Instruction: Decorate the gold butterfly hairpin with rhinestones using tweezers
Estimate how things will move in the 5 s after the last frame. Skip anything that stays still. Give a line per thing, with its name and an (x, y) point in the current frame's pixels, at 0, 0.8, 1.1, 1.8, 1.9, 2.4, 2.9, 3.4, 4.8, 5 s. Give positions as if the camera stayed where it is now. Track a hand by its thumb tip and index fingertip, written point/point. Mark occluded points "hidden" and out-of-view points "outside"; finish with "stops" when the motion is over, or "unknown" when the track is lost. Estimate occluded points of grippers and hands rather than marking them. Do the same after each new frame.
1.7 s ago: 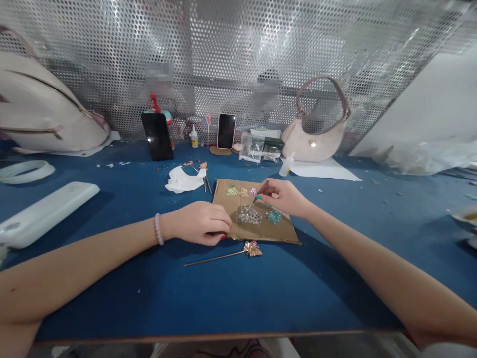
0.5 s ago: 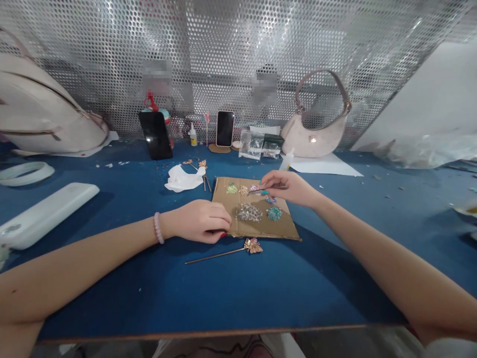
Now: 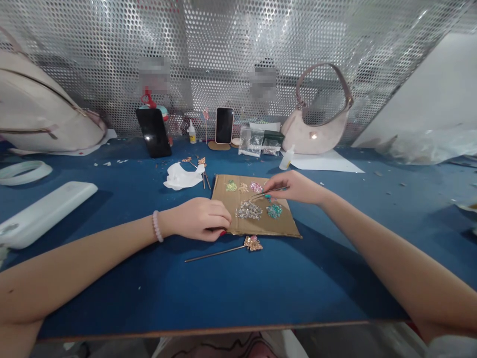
metal tweezers: (265, 194) (268, 191) (268, 190) (268, 191) (267, 191) (267, 190) (268, 188) (270, 185) (270, 192) (269, 194)
right hand: (267, 195)/(264, 194) (266, 193)/(263, 195) (266, 192)/(262, 194) (266, 192)/(263, 193) (266, 192)/(263, 194) (266, 191)/(263, 193) (267, 189)/(264, 190) (270, 185)/(267, 187) (269, 194)/(267, 195) (269, 196)/(266, 197)

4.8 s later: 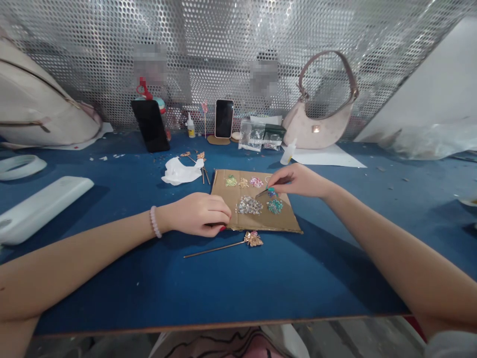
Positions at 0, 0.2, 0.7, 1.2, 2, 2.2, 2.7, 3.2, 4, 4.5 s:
metal tweezers: (271, 187) (270, 189) (270, 191) (273, 192) (273, 193) (273, 195) (272, 195) (272, 195) (272, 201) (270, 196)
right hand: (270, 189)/(267, 190) (269, 191)/(266, 192) (267, 193)/(264, 194) (269, 196)/(266, 198) (270, 198)/(266, 198) (270, 199)/(267, 200) (270, 198)/(267, 198) (271, 198)/(268, 198) (268, 205)/(266, 207) (268, 201)/(262, 201)

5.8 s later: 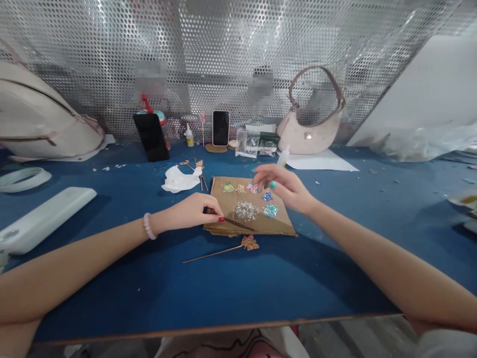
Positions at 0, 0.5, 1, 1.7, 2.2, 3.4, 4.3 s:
metal tweezers: (231, 222) (229, 216) (231, 214) (229, 215) (227, 214) (223, 214) (222, 208)
left hand: (222, 217)/(221, 222) (221, 216)/(215, 220) (223, 213)/(216, 220) (219, 214)/(216, 218) (217, 212)/(214, 217) (212, 210)/(209, 213) (212, 205)/(212, 207)
right hand: (267, 184)/(254, 173) (275, 172)/(269, 171) (270, 175)/(264, 177) (268, 176)/(263, 180) stops

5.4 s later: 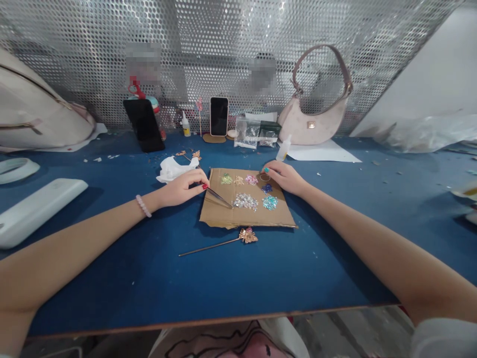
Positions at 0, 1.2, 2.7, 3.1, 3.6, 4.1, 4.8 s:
gold butterfly hairpin: (235, 241) (235, 241) (235, 241) (235, 241) (235, 241) (234, 246) (257, 223)
metal tweezers: (215, 195) (225, 192) (264, 167) (265, 166) stops
left hand: (207, 185)/(209, 189) (214, 187)/(216, 191) (224, 219)/(231, 222) (223, 222)/(232, 226) (222, 237)/(221, 239) (205, 245)/(205, 251) (210, 218)/(229, 215)
right hand: (265, 169)/(261, 175) (256, 183)/(244, 176) (258, 175)/(257, 171) (261, 174)/(260, 171) (263, 170)/(259, 174) (263, 168)/(261, 165) (263, 167)/(258, 164)

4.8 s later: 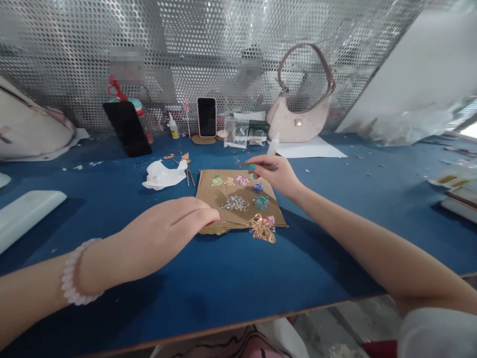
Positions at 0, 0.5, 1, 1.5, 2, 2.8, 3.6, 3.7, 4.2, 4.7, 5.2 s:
gold butterfly hairpin: (246, 226) (249, 231) (250, 232) (243, 225) (240, 223) (238, 222) (220, 247) stops
metal tweezers: (256, 164) (256, 168) (255, 166) (254, 167) (252, 170) (253, 170) (263, 216) (265, 215) (271, 224) stops
left hand: (197, 224)/(217, 219) (195, 228)/(224, 220) (196, 228)/(223, 220) (204, 223)/(223, 220) (207, 220)/(221, 218) (206, 219)/(220, 217) (182, 243)/(200, 237) stops
right hand: (251, 167)/(246, 164) (250, 169)/(246, 166) (250, 170)/(246, 166) (253, 171)/(252, 166) (252, 177)/(252, 165) (252, 176)/(254, 166) (261, 226)/(266, 204) (265, 227)/(268, 202) (273, 235)/(267, 213) stops

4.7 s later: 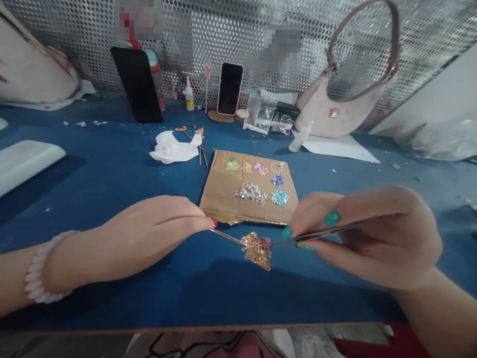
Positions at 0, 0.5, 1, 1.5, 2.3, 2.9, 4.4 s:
gold butterfly hairpin: (240, 243) (240, 243) (239, 245) (238, 241) (236, 219) stops
metal tweezers: (322, 233) (325, 233) (325, 234) (330, 229) (319, 189) (306, 198) (310, 201)
left hand: (193, 230)/(213, 226) (194, 231)/(213, 227) (191, 234)/(213, 227) (188, 231)/(212, 225) (197, 220)/(213, 223) (197, 219)/(213, 222) (198, 223)/(214, 226)
right hand: (309, 242)/(335, 223) (311, 243)/(344, 222) (310, 241)/(338, 230) (313, 237)/(356, 215) (307, 192)/(308, 190) (292, 204)/(291, 200) (298, 204)/(303, 203)

